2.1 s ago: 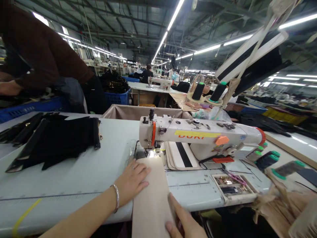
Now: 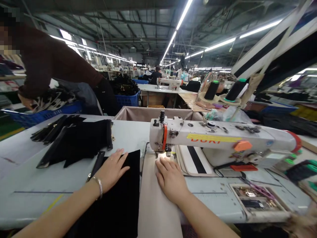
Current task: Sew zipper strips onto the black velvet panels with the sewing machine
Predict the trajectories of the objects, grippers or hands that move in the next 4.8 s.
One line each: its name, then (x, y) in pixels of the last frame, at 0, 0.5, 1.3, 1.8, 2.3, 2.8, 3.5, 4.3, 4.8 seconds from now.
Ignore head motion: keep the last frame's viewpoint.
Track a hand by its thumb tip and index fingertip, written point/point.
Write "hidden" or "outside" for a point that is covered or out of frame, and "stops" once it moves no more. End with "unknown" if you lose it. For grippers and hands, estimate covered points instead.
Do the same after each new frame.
beige panel: (156, 205) (158, 206) (165, 207) (169, 209) (169, 211) (168, 209) (167, 211) (167, 192) (166, 182)
black velvet panel with zipper: (115, 197) (114, 199) (133, 199) (138, 203) (139, 204) (143, 198) (141, 198) (136, 186) (137, 173)
left hand: (129, 169)/(129, 158) (124, 167)/(125, 164) (152, 157)/(151, 159) (152, 158)/(151, 159) (152, 157)/(151, 158) (153, 169)/(157, 165) (151, 171)/(157, 164) (142, 232)/(155, 225) (143, 209)/(160, 200)
right hand: (158, 173)/(156, 162) (159, 173)/(157, 162) (162, 172)/(158, 161) (160, 171)/(158, 160) (159, 172)/(157, 160) (159, 172)/(157, 160) (161, 178)/(158, 167) (165, 232)/(158, 218) (156, 228)/(157, 207)

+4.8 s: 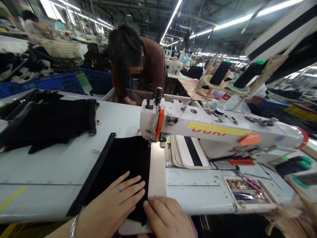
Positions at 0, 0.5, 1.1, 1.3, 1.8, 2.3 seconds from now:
beige panel: (158, 175) (156, 162) (156, 152) (156, 149) (156, 146) (155, 144)
black velvet panel with zipper: (121, 165) (124, 153) (128, 139) (130, 135) (129, 126) (128, 122)
left hand: (128, 205)/(149, 196) (129, 197)/(145, 193) (135, 171)/(147, 171) (137, 164)/(147, 164) (141, 151)/(147, 152) (142, 147)/(149, 147)
right hand: (141, 229)/(145, 204) (149, 200)/(144, 188) (151, 178)/(147, 167) (152, 171)/(148, 161) (152, 161)/(149, 151) (152, 157)/(150, 149)

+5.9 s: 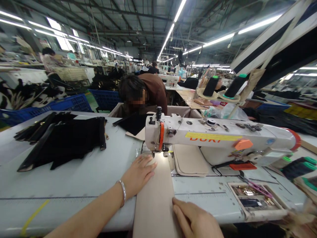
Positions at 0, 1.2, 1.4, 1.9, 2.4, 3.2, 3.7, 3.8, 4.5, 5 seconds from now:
beige panel with black stripe: (155, 198) (156, 208) (154, 207) (154, 208) (155, 207) (169, 213) (168, 213) (169, 214) (164, 184) (164, 190)
black velvet panel with zipper: (72, 140) (111, 197) (105, 204) (106, 201) (106, 198) (135, 204) (140, 206) (139, 205) (132, 184) (130, 190)
left hand: (153, 173)/(159, 165) (127, 156)/(124, 153) (120, 163)/(117, 164) unknown
right hand: (174, 202)/(169, 201) (157, 173)/(154, 162) (157, 172)/(154, 162) (158, 172)/(154, 162) (158, 172)/(155, 162) (154, 173)/(155, 160) (155, 173)/(154, 163) (155, 173)/(154, 162) (163, 213)/(156, 198) (163, 235)/(155, 228)

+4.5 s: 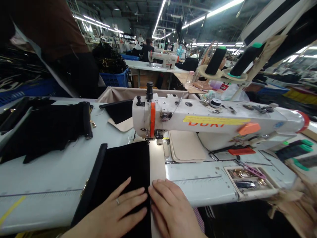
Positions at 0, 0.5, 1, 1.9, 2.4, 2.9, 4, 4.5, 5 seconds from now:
beige panel with black stripe: (158, 172) (158, 179) (158, 176) (156, 163) (154, 164) (156, 163) (157, 158) (156, 153) (155, 150)
black velvet panel with zipper: (121, 175) (119, 181) (120, 171) (124, 155) (124, 161) (127, 164) (126, 152) (126, 145) (126, 140)
left hand: (132, 235)/(148, 209) (126, 235)/(142, 230) (132, 214)/(149, 199) (135, 188)/(145, 183) (123, 148)/(130, 138) (135, 163)/(142, 148) (136, 188)/(148, 188) (135, 175)/(145, 174) (137, 169)/(147, 168)
right hand: (156, 203)/(148, 188) (156, 224)/(147, 217) (150, 215)/(143, 216) (150, 194)/(146, 185) (151, 190)/(146, 188) (153, 194)/(147, 190) (154, 191)/(147, 181) (154, 181)/(147, 172) (154, 172)/(147, 165)

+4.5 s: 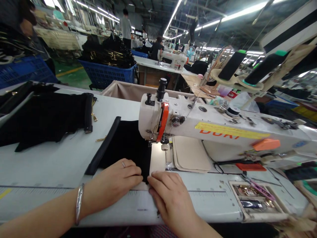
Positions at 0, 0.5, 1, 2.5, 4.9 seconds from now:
beige panel with black stripe: (158, 159) (157, 155) (157, 151) hidden hidden
black velvet panel with zipper: (126, 145) (126, 140) (127, 130) (128, 118) hidden
beige panel: (192, 154) (192, 154) (192, 154) (192, 154) (143, 198)
left hand: (133, 180)/(144, 180) (135, 174)/(147, 174) (138, 159)/(147, 160) (142, 139)/(145, 139) (146, 175)/(152, 160)
right hand: (153, 191)/(147, 180) (154, 180)/(147, 170) (157, 167)/(150, 159) (164, 163)/(157, 158) (183, 187)/(177, 173)

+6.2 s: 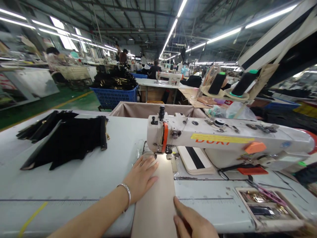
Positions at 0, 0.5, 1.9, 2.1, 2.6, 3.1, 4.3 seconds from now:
beige panel: (156, 198) (149, 179) (156, 208) (167, 215) (169, 213) (171, 216) (169, 195)
black velvet panel with zipper: (73, 139) (65, 138) hidden (129, 208) (137, 201) (138, 204) (136, 195)
left hand: (156, 176)/(160, 165) (83, 152)/(89, 140) unknown
right hand: (179, 215)/(173, 198) (161, 179)/(155, 167) (160, 175)/(156, 164) (160, 175)/(156, 163) (156, 176)/(156, 160) (156, 176)/(157, 161) outside/(159, 232)

